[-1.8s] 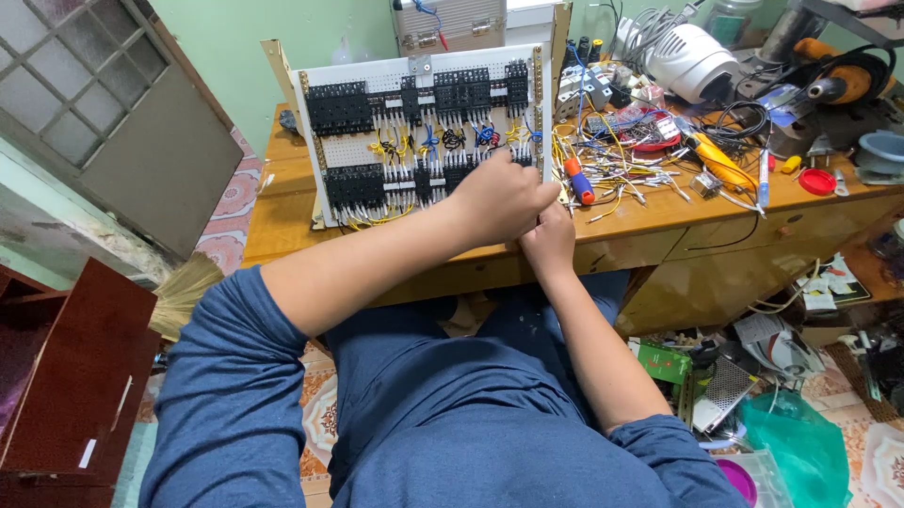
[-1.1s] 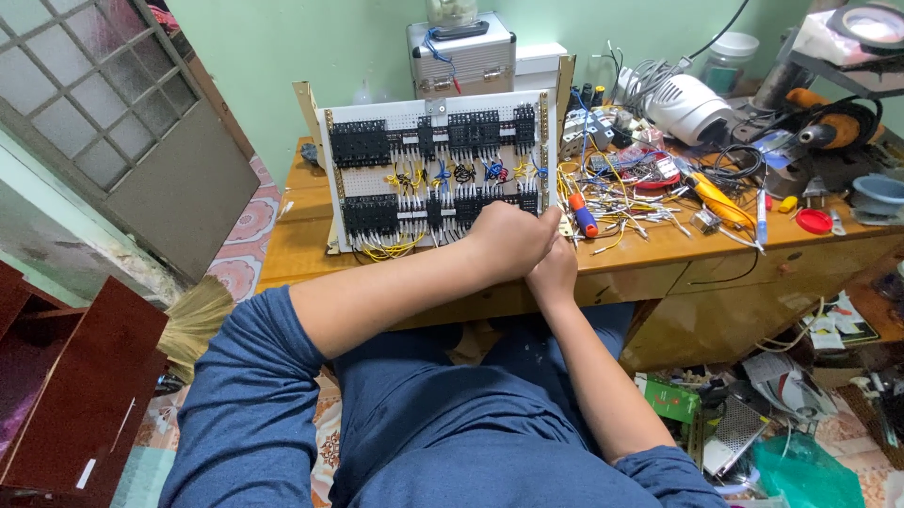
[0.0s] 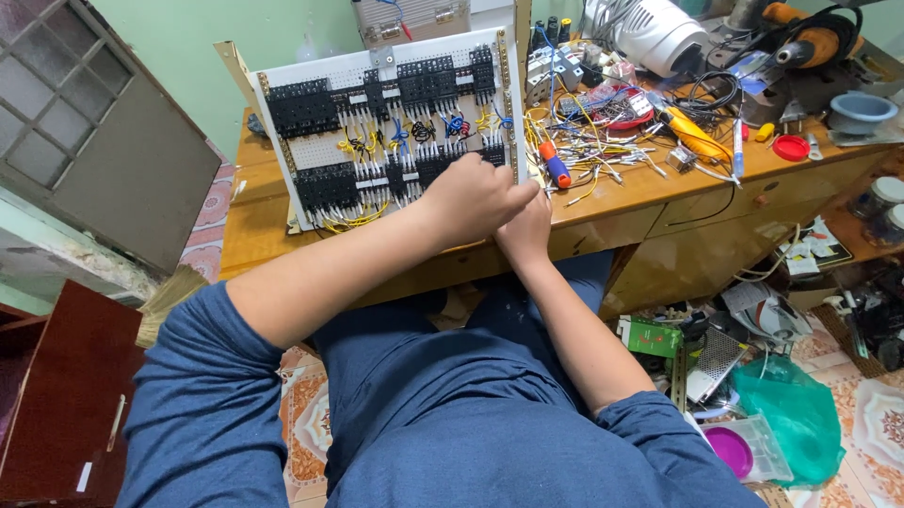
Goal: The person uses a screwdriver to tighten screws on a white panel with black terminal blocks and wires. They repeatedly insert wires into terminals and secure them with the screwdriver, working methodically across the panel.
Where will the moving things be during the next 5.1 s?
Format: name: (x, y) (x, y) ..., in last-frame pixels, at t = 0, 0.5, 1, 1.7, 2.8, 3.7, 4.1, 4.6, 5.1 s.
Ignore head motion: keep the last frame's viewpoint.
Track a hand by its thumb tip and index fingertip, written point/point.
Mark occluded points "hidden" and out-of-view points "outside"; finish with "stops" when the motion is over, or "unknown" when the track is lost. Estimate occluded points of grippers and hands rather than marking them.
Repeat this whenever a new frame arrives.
left hand: (516, 203)/(530, 182) (516, 177)/(520, 139) (508, 181)/(522, 143) (520, 185)/(531, 147) (516, 203)/(534, 175) (504, 203)/(522, 176) (510, 203)/(518, 181) (501, 202)/(516, 193) (502, 204)/(513, 192)

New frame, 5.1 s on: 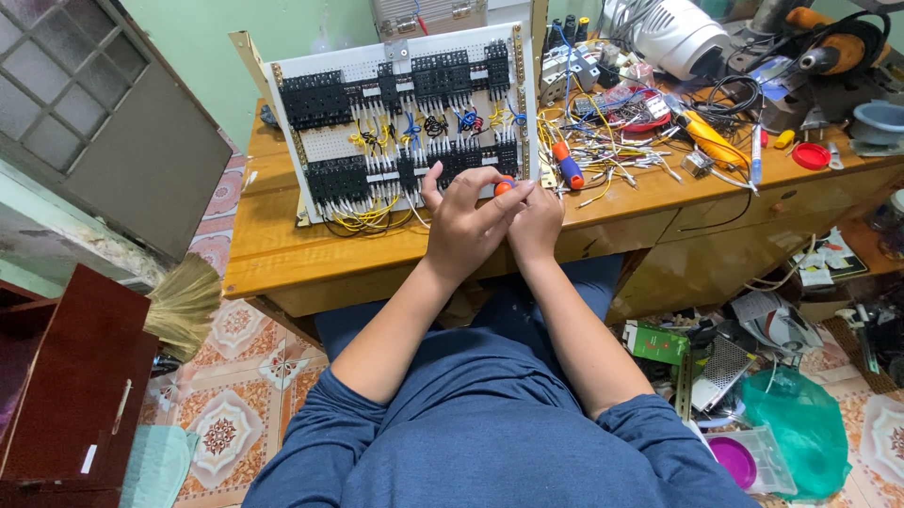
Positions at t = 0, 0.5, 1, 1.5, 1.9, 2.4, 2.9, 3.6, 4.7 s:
left hand: (512, 199)/(525, 187) (523, 203)/(528, 177) (510, 202)/(530, 179) (515, 198)/(519, 178) (522, 204)/(522, 171) (512, 201)/(522, 169) (505, 202)/(530, 175) (520, 203)/(524, 176) (528, 192)/(531, 169)

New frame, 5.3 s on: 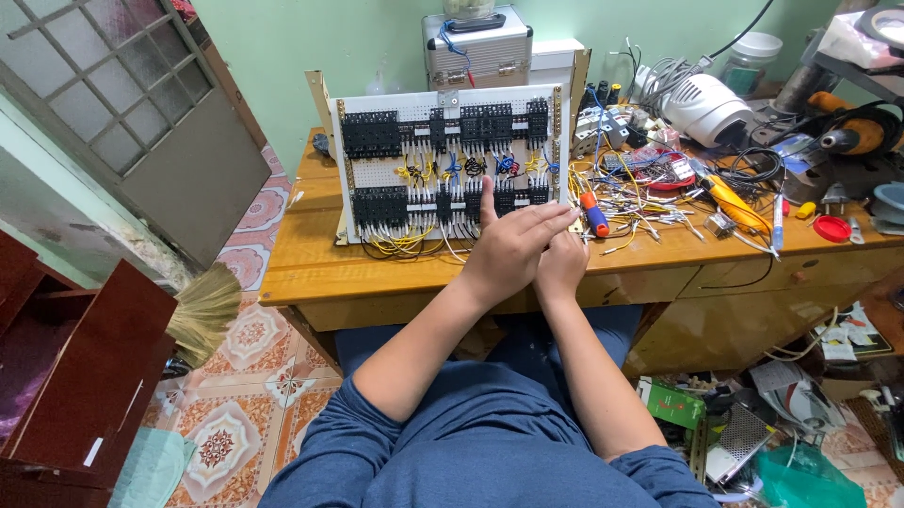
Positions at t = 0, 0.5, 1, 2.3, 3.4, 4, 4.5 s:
orange and blue screwdriver: (539, 220) (536, 221) (548, 226) (459, 211) (472, 230) (463, 230) (477, 237)
left hand: (549, 228)/(576, 216) (562, 232)/(567, 213) (558, 234)/(559, 203) (463, 216)/(451, 192) (477, 238)/(475, 216) (487, 238)/(484, 223) (485, 242)/(472, 206)
right hand: (539, 239)/(545, 243) (536, 236)/(542, 241) (539, 234)/(545, 240) (523, 238)/(541, 233) (479, 251)/(477, 244) stops

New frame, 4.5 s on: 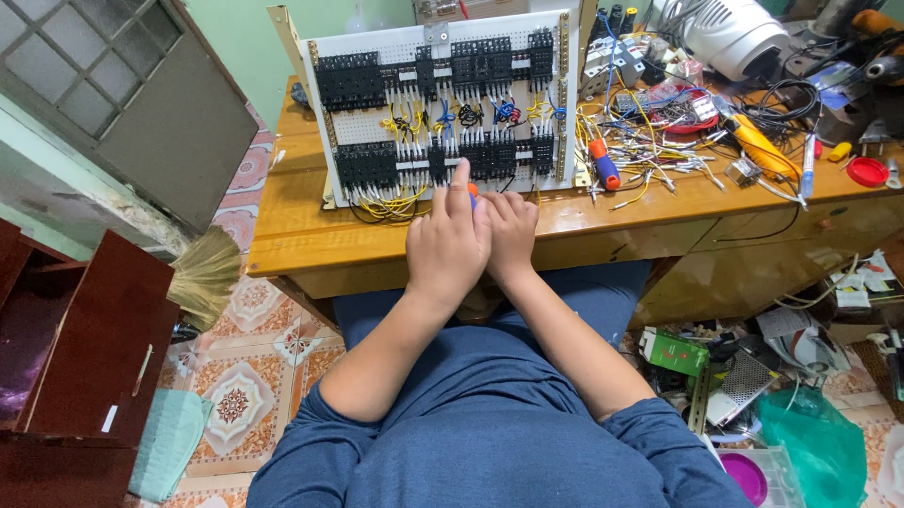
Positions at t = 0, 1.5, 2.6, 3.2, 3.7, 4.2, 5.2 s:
orange and blue screwdriver: (472, 196) (463, 194) (470, 196) (470, 197) (470, 196) (464, 200) (439, 198)
left hand: (481, 202)/(464, 162) (474, 202)/(459, 172) (482, 212)/(468, 166) (480, 211)/(470, 166) (482, 202)/(468, 183) (474, 201)/(466, 183) (438, 204)/(439, 186)
right hand: (476, 210)/(477, 202) (476, 217)/(475, 200) (641, 184)/(638, 177) (664, 68)/(660, 63) (488, 201)/(486, 191) (490, 199)/(482, 190) (487, 200)/(489, 198)

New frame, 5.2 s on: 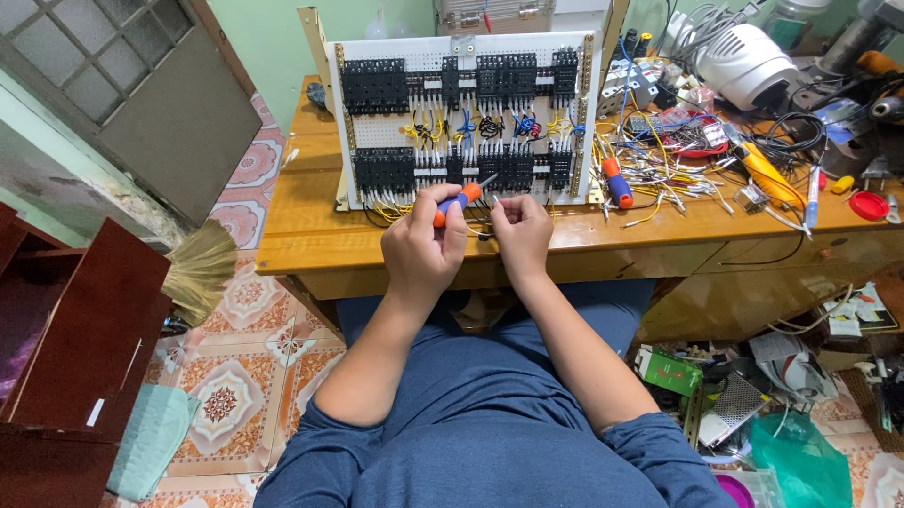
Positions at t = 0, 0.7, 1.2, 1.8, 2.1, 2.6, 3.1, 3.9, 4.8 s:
orange and blue screwdriver: (458, 202) (454, 202) (452, 202) (454, 202) (453, 204) (456, 207) (453, 206) (476, 203) (484, 192)
left hand: (456, 208)/(458, 191) (451, 206)/(453, 192) (447, 207)/(451, 193) (447, 206)/(451, 193) (447, 206)/(452, 195) (449, 208)/(454, 198) (450, 209)/(453, 198) (486, 206)/(482, 192) (494, 208)/(506, 185)

